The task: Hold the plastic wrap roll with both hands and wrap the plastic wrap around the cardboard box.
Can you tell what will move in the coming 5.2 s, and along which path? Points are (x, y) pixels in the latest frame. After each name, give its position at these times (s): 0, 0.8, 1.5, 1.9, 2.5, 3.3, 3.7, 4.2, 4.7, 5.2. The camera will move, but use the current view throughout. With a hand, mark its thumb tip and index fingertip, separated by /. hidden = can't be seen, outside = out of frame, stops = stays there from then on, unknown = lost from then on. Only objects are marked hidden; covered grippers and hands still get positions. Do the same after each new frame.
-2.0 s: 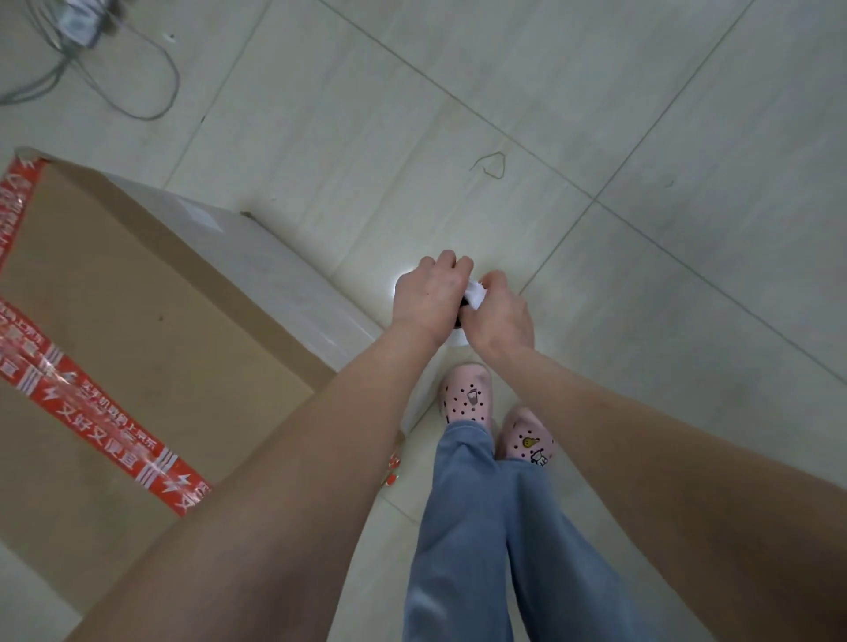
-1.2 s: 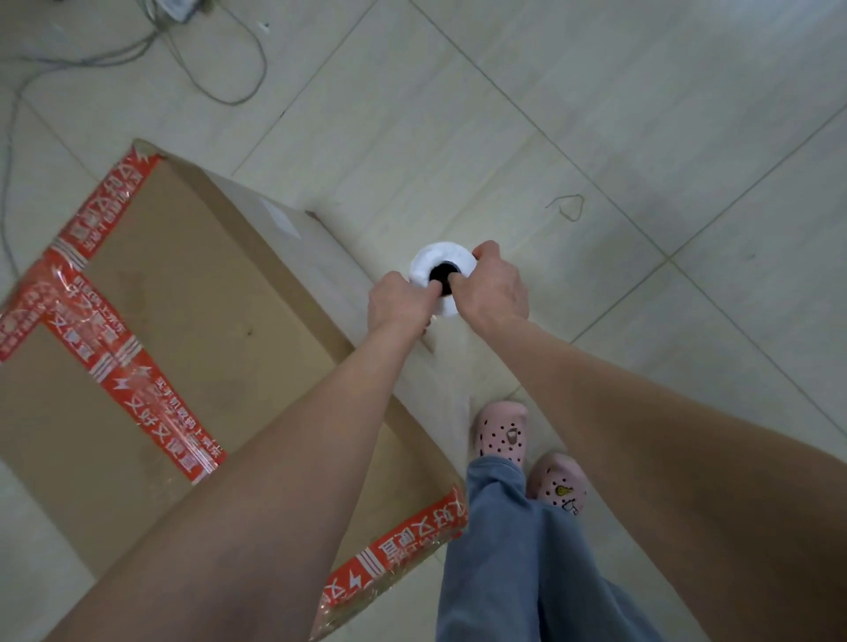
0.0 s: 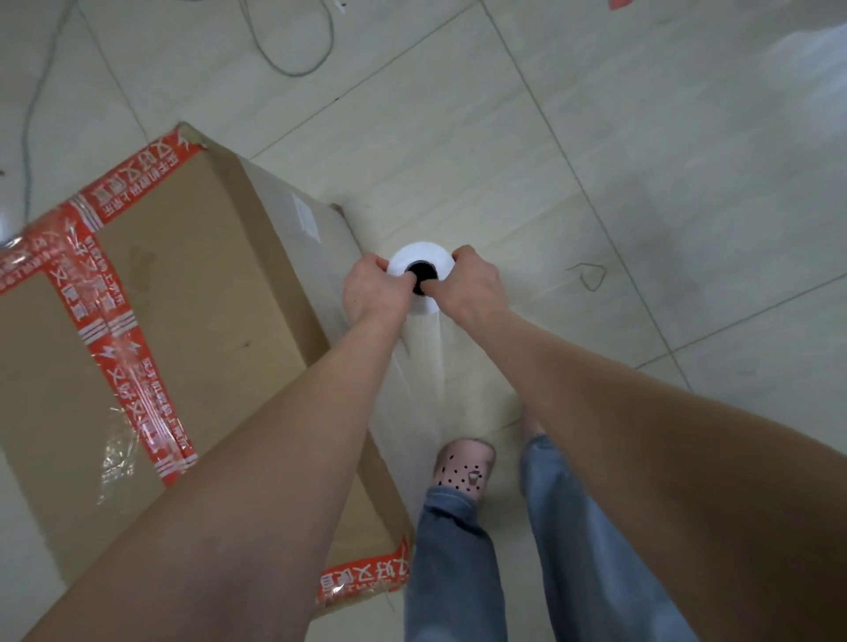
white plastic wrap roll: (422, 277) (423, 263) (388, 208) (370, 170) (368, 166) (332, 109) (333, 95) (302, 91) (222, 105) (209, 119)
left hand: (407, 274)/(391, 271) (417, 257)/(422, 235) (372, 205)/(363, 207) (357, 173)/(345, 187) (351, 141)/(358, 128) (318, 112)/(302, 123) (315, 84)/(314, 73) (280, 87)/(288, 92) (216, 105)/(213, 122) (188, 113)/(195, 105)
right hand: (423, 277)/(450, 263) (428, 267)/(436, 257) (399, 198)/(414, 177) (381, 160)/(389, 147) (371, 154)/(384, 156) (338, 87)/(334, 75) (335, 77)/(330, 88) (306, 71)/(297, 80) (219, 83)/(240, 75) (200, 104)/(225, 94)

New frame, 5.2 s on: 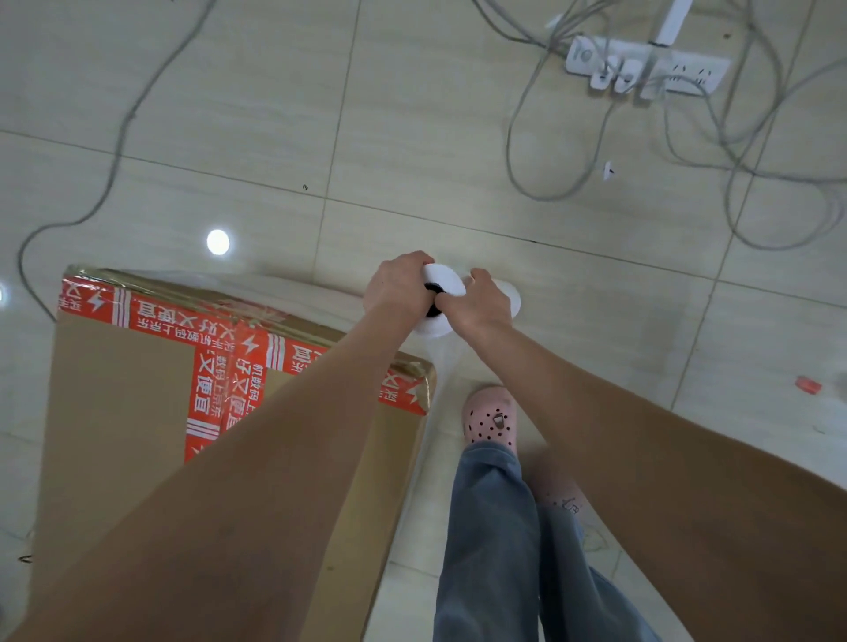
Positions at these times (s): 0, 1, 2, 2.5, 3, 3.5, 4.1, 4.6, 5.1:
white plastic wrap roll: (434, 299) (429, 259) (357, 214) (355, 200) (298, 189) (254, 186) (261, 169) (183, 159) (195, 167)
left hand: (422, 286)/(430, 263) (408, 247)/(404, 225) (357, 220)/(361, 241) (332, 187)/(332, 168) (285, 193)/(278, 200) (239, 191)/(235, 196) (241, 169)/(237, 169) (181, 168)/(179, 182) (187, 173)/(188, 195)
right hand: (440, 297)/(463, 276) (436, 261)/(435, 242) (363, 196)/(358, 178) (359, 180)/(350, 165) (294, 171)/(295, 142) (250, 161)/(246, 152) (247, 143)/(249, 125) (182, 144)/(200, 139) (192, 148)/(198, 149)

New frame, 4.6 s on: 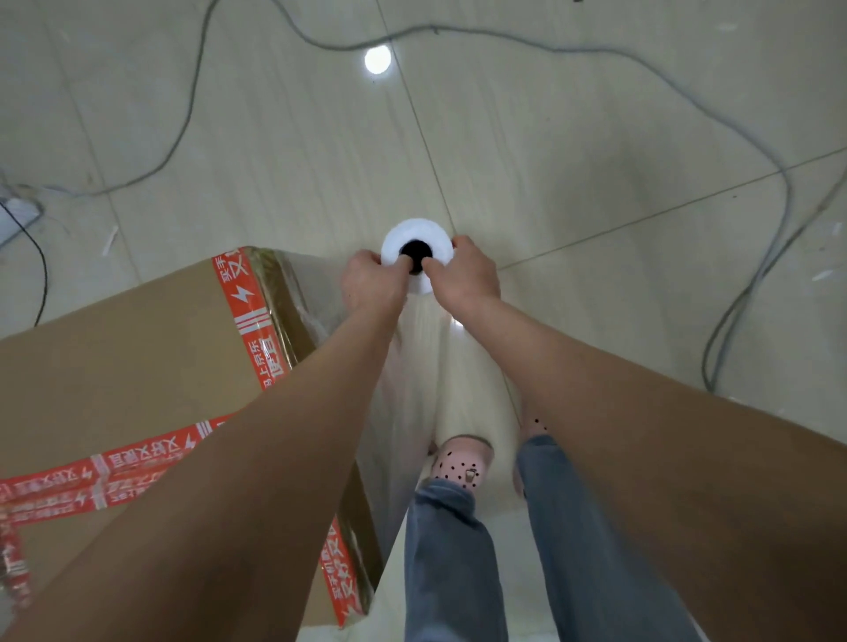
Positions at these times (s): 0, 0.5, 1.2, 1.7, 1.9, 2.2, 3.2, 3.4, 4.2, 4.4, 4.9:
white plastic wrap roll: (417, 255) (418, 258) (414, 247) (336, 208) (320, 208) (296, 202) (259, 196) (265, 173) (218, 164) (210, 169) (161, 189)
left hand: (408, 257)/(394, 268) (408, 255)/(390, 259) (403, 224)/(406, 225) (319, 201)/(316, 204) (302, 199)/(298, 205) (283, 202)/(278, 207) (242, 187)/(249, 168) (238, 170)/(245, 171) (202, 168)/(190, 168) (193, 172)/(194, 165) (163, 192)/(173, 209)
right hand: (430, 256)/(445, 248) (432, 257)/(436, 245) (422, 239)/(427, 240) (348, 198)/(348, 193) (329, 194)/(328, 189) (300, 186)/(324, 167) (243, 182)/(263, 153) (254, 172)/(283, 147) (209, 144)/(210, 138) (199, 147)/(197, 146) (140, 168)/(145, 143)

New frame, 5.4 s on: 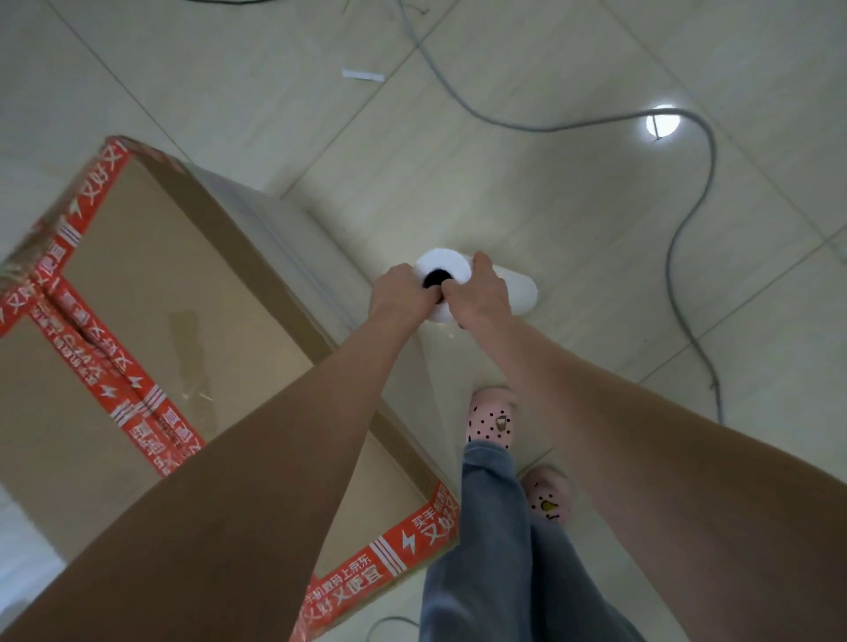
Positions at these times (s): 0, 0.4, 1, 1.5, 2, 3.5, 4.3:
white plastic wrap roll: (443, 285) (445, 278) (397, 238) (372, 213) (373, 203) (291, 164) (225, 99)
left hand: (439, 285)/(418, 290) (430, 271)/(446, 247) (386, 241)/(380, 254) (357, 212)/(345, 210) (352, 199)/(344, 174) (271, 130)/(284, 127) (212, 99)/(216, 129)
right hand: (448, 283)/(475, 257) (425, 281)/(452, 254) (403, 225)/(424, 187) (375, 200)/(391, 181) (369, 189)/(379, 168) (282, 155)/(299, 157) (230, 85)/(241, 85)

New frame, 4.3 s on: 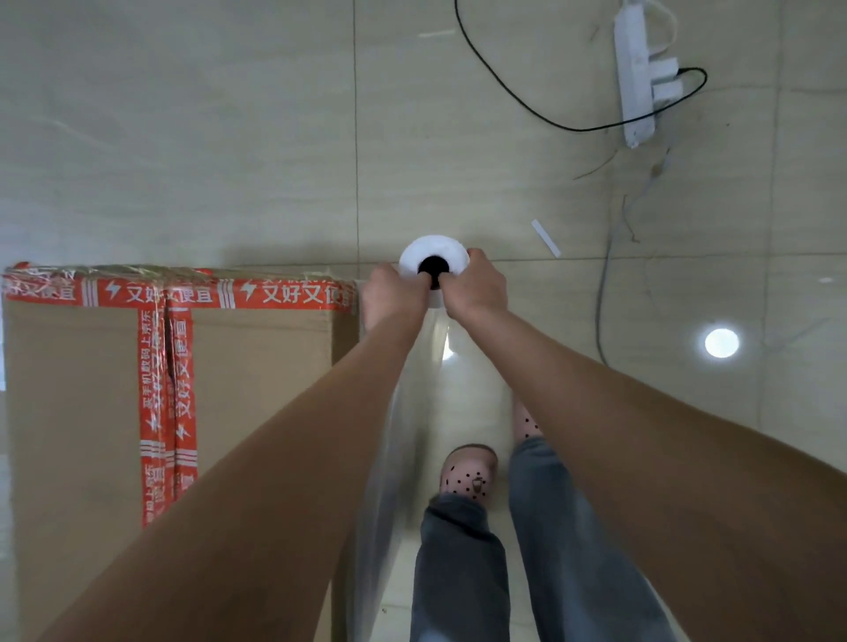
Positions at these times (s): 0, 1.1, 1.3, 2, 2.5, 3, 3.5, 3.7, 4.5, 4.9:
white plastic wrap roll: (434, 271) (395, 220) (354, 192) (354, 175) (310, 166) (268, 145) (273, 137) (272, 135) (168, 154) (173, 149)
left hand: (425, 271)/(407, 281) (379, 216)/(369, 219) (343, 199)/(340, 224) (340, 159)/(346, 144) (299, 163)/(286, 167) (260, 141)/(259, 175) (251, 131)/(242, 109) (247, 130)/(252, 124) (162, 161)/(181, 181) (148, 138)/(143, 129)
right hand: (448, 273)/(455, 263) (407, 199)/(400, 183) (368, 186)/(379, 168) (363, 154)/(358, 156) (302, 146)/(337, 128) (273, 128)/(277, 115) (265, 117)/(272, 120) (265, 116)/(272, 121) (162, 139)/(177, 132) (161, 131)/(174, 126)

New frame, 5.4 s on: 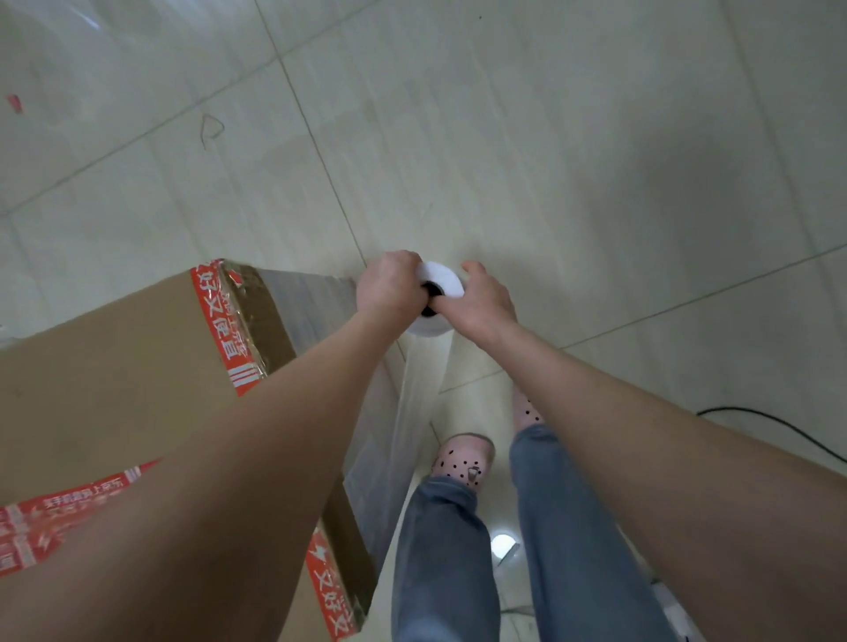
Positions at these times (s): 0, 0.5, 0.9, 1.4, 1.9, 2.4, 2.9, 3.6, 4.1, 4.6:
white plastic wrap roll: (429, 298) (363, 247) (377, 266) (358, 246) (275, 187) (274, 191) (256, 181) (167, 175) (169, 172) (140, 186)
left hand: (416, 287)/(413, 281) (356, 250)/(346, 273) (359, 257)/(356, 239) (339, 228)/(344, 230) (270, 191)/(259, 209) (261, 182)/(261, 146) (232, 176)/(235, 167) (160, 178)/(170, 203) (153, 168)/(136, 142) (122, 189)/(122, 190)
right hand: (431, 297)/(463, 263) (369, 244)/(400, 233) (387, 261)/(390, 253) (362, 232)/(365, 233) (266, 190)/(298, 189) (274, 183)/(285, 181) (250, 170)/(278, 164) (161, 161)/(185, 161) (162, 161)/(185, 160) (128, 163)/(137, 163)

